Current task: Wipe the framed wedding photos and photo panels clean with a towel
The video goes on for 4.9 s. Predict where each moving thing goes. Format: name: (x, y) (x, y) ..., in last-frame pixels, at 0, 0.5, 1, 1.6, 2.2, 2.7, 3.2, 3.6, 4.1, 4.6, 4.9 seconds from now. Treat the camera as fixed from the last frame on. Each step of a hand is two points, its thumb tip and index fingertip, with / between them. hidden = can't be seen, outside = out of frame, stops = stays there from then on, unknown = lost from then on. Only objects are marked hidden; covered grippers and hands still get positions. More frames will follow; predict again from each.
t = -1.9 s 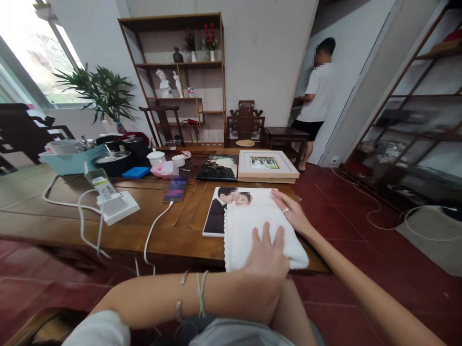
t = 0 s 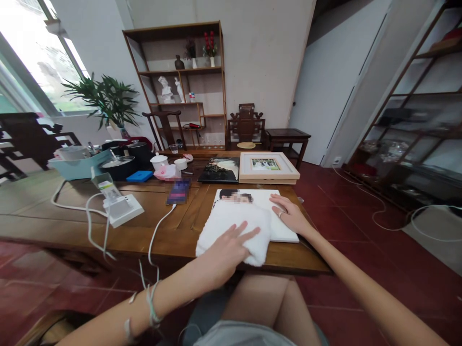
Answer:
white towel: (235, 231) (223, 195) (231, 224) (220, 193) (226, 213) (236, 203) (242, 207) (249, 204) (231, 207) (221, 216) (223, 225)
left hand: (229, 258)/(243, 261) (238, 208)/(241, 203) (254, 252)/(246, 246) (235, 207)/(234, 205) (236, 233)/(241, 231) (255, 219)/(255, 217) (264, 225)/(263, 221) (271, 222)/(265, 218) (248, 225)/(249, 224) (237, 230)/(237, 231) (237, 253)/(238, 254)

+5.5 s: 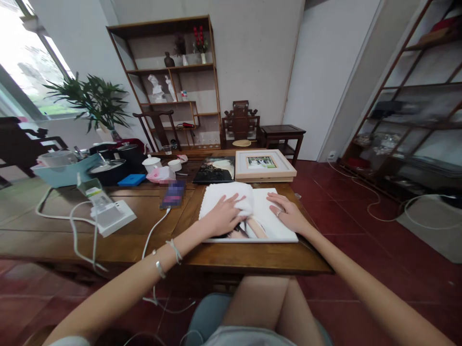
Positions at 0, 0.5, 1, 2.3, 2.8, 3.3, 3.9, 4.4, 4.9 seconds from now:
white towel: (227, 202) (241, 215) (243, 205) (250, 223) (258, 206) (244, 212) (252, 231) (241, 195) (248, 240)
left hand: (246, 218)/(246, 217) (261, 239)/(262, 235) (267, 225)/(263, 221) (276, 249)/(270, 242) (280, 227)/(277, 222) (269, 231)/(264, 226) (272, 257)/(270, 249) (263, 207)/(261, 203) (269, 271)/(264, 263)
right hand: (270, 207)/(265, 200) (273, 208)/(265, 200) (273, 208)/(266, 201) (276, 208)/(268, 197) (285, 194)/(278, 186) (273, 206)/(265, 200) stops

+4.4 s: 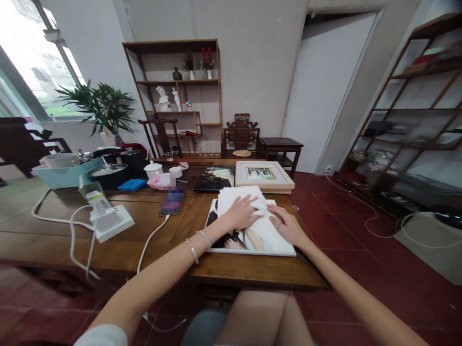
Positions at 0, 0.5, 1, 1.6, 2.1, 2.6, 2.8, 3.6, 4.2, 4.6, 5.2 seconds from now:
white towel: (241, 205) (247, 251) (233, 207) (245, 233) (238, 217) (236, 238) (227, 219) (229, 206) (231, 214) (231, 208) (231, 237)
left hand: (262, 217)/(260, 214) (267, 284)/(262, 276) (251, 221)/(250, 216) (267, 258)/(266, 257) (260, 235)/(258, 234) (255, 266)/(259, 262) (245, 238)/(243, 237) (249, 218)/(243, 217) (253, 232)/(247, 228) (252, 220)/(247, 217) (250, 264)/(251, 259)

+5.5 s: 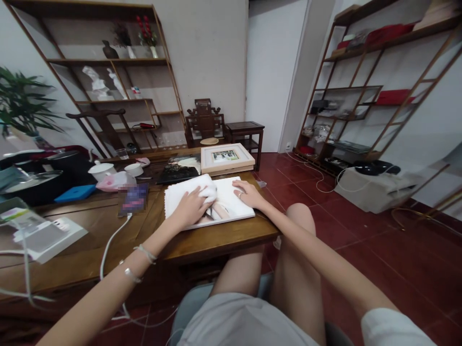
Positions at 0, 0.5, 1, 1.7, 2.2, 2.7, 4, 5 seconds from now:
white towel: (190, 195) (206, 219) (208, 185) (212, 199) (211, 191) (194, 202) (197, 191) (214, 187)
left hand: (212, 203)/(212, 202) (226, 234)/(224, 234) (224, 195)/(222, 193) (233, 214)/(231, 211) (233, 198)/(230, 197) (215, 214)/(215, 211) (218, 199)/(217, 197) (234, 192)/(233, 190)

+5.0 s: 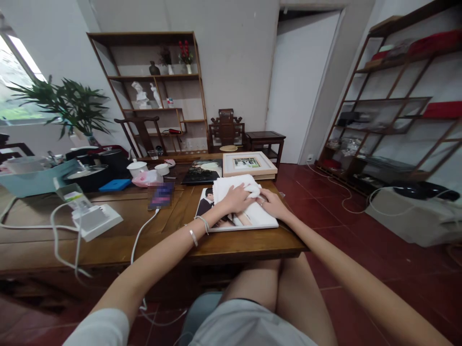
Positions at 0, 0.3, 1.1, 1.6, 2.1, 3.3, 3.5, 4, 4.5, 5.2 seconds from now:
white towel: (235, 190) (238, 205) (244, 187) (232, 221) (214, 191) (233, 216) (230, 210) (209, 196) (208, 208) (210, 224)
left hand: (256, 197)/(255, 196) (257, 218)/(255, 216) (262, 186)/(260, 192) (249, 244)/(249, 240) (234, 201)/(234, 199) (252, 235)/(251, 233) (249, 230)/(250, 228) (227, 208)/(228, 206) (221, 227)/(225, 227) (227, 244)/(228, 245)

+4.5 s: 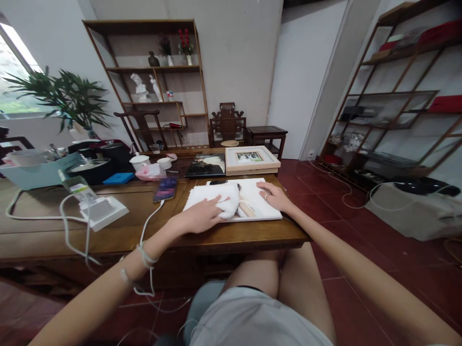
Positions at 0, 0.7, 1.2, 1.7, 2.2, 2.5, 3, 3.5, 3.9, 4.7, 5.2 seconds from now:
white towel: (213, 201) (215, 216) (219, 188) (237, 211) (229, 184) (244, 210) (236, 179) (242, 219) (233, 185) (216, 198) (208, 197)
left hand: (226, 219)/(229, 219) (231, 234)/(232, 236) (238, 201)/(235, 200) (257, 232)/(253, 228) (250, 193)/(248, 192) (265, 227)/(261, 224) (256, 182)/(251, 184) (261, 242)/(262, 240) (255, 193)/(251, 193) (235, 212)/(233, 213) (229, 211)/(228, 212)

